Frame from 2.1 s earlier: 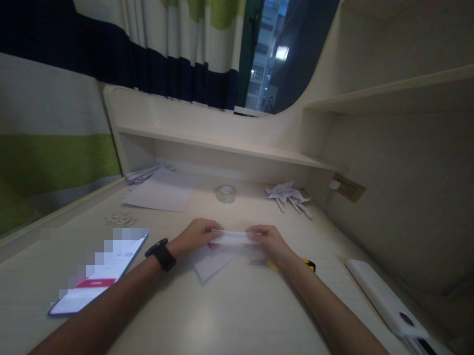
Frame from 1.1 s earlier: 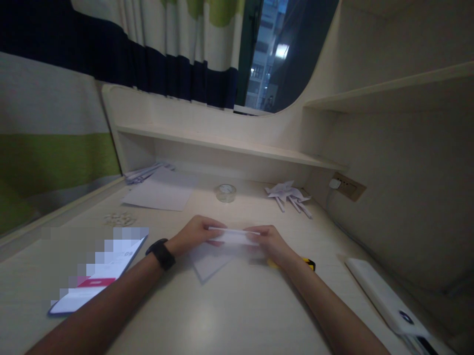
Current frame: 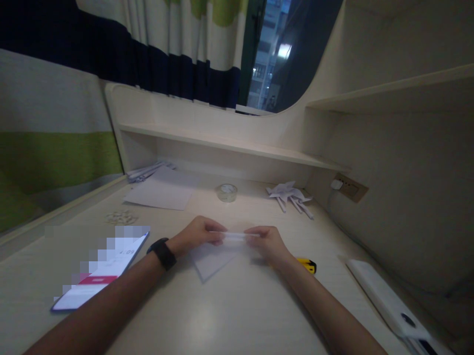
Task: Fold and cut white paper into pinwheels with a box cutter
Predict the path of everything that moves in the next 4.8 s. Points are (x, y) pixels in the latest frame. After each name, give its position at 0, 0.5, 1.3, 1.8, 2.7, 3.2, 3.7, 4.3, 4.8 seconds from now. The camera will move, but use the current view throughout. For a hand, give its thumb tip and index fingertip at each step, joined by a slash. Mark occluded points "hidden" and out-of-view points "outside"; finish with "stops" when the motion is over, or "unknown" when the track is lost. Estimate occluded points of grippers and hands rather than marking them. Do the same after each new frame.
white paper rolled into a tube: (235, 237) (234, 235) (234, 234) (232, 235) (235, 235) (235, 237) (237, 229) (224, 191) (219, 190)
yellow box cutter: (303, 264) (303, 264) (303, 264) (303, 264) (303, 264) (303, 264) (303, 264) (280, 248) (255, 186)
left hand: (226, 237)/(228, 234) (226, 238)/(229, 234) (227, 237)/(229, 236) (227, 236)/(229, 237) (226, 239)/(234, 231) (226, 242)/(234, 234) (228, 234)/(227, 231) (227, 198)/(221, 199) (225, 197)/(220, 200)
right hand: (245, 238)/(244, 233) (244, 238)/(244, 232) (242, 241)/(241, 236) (242, 239)/(240, 233) (241, 238)/(238, 233) (239, 240)/(234, 235) (247, 238)/(242, 229) (292, 265)/(284, 261) (244, 196)/(242, 193)

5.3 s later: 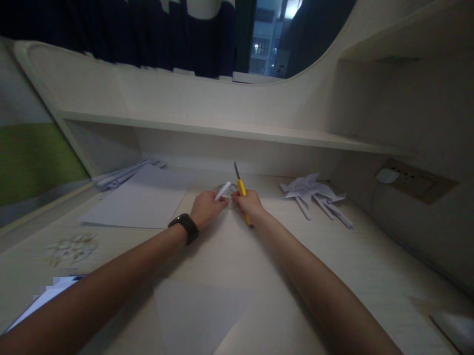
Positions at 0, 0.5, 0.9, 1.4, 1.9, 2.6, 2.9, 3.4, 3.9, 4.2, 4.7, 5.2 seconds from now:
white paper rolled into a tube: (221, 192) (226, 195) (225, 196) (225, 195) (227, 192) (229, 193) (230, 195) (232, 197) (230, 197) (225, 192) (198, 190) (210, 248)
yellow box cutter: (252, 195) (242, 194) (242, 193) (248, 198) (261, 216) (261, 213) (261, 213) (260, 208) (250, 203) (244, 203) (270, 233) (284, 265)
left hand: (229, 201)/(223, 206) (227, 199)/(219, 206) (226, 199)/(219, 204) (226, 200)/(222, 202) (227, 199)/(223, 202) (227, 198)/(222, 202) (223, 199)/(222, 203) (222, 200)/(224, 205) (222, 202)/(224, 204) (223, 197)/(225, 200) (227, 198)/(226, 198) (248, 278)/(251, 248)

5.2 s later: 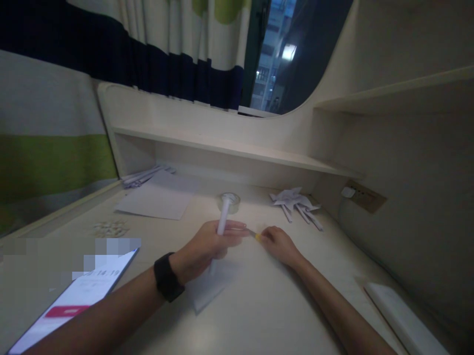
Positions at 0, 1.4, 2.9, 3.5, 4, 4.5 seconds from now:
white paper rolled into a tube: (221, 225) (225, 243) (239, 255) (235, 270) (245, 271) (246, 267)
yellow box cutter: (267, 243) (274, 252) stops
left hand: (244, 240)/(246, 228) (246, 260)/(251, 256) (241, 254)/(246, 259) (245, 262)/(250, 272) (248, 270)/(255, 270) (247, 266)/(254, 268)
right hand: (261, 235)/(261, 238) (249, 246)/(253, 252) (249, 250)/(252, 254) (254, 249)/(252, 253) (257, 247)/(255, 246) (259, 243)/(258, 242)

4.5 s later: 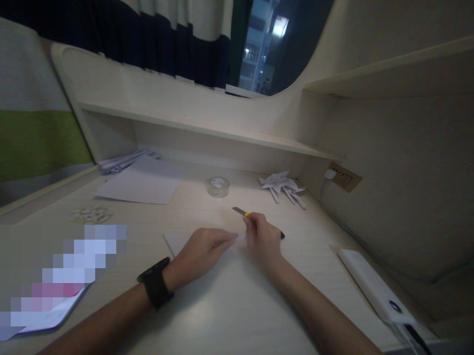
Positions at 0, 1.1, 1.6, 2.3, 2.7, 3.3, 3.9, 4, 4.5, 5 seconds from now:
left hand: (236, 241)/(243, 242) (234, 241)/(239, 243) (237, 245)/(244, 240) (233, 242)/(237, 243) (233, 242)/(237, 243) (237, 250)/(241, 248) (237, 243)/(243, 244) (236, 241)/(240, 245) (230, 238)/(234, 248) (229, 238)/(235, 244)
right hand: (247, 220)/(247, 220) (244, 223)/(243, 222) (247, 222)/(247, 220) (249, 218)/(249, 217) (247, 220)/(246, 219) (243, 222)/(245, 220) (248, 219)/(247, 218) (248, 219)/(247, 220) (238, 233)/(235, 235) (238, 234)/(235, 235)

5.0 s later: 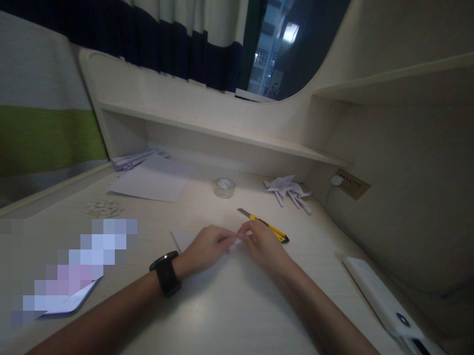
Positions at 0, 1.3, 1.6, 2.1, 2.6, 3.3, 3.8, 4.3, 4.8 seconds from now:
white paper rolled into a tube: (236, 243) (232, 238) (234, 236) (232, 232) (237, 222) (235, 217) (227, 215) (216, 214) (214, 221)
left hand: (235, 238)/(240, 245) (233, 235)/(232, 230) (232, 235)/(234, 232) (231, 236)/(237, 234) (223, 223)/(228, 219) (224, 213)/(222, 217) (222, 206)/(223, 203) (223, 210)/(232, 209) (224, 205)/(230, 201)
right hand: (243, 235)/(241, 236) (240, 238)/(234, 238) (240, 239)/(236, 236) (240, 234)/(236, 232) (252, 221)/(252, 218) (255, 217)/(254, 215) (243, 225)/(240, 225) (263, 220)/(261, 215) (261, 226)/(261, 220)

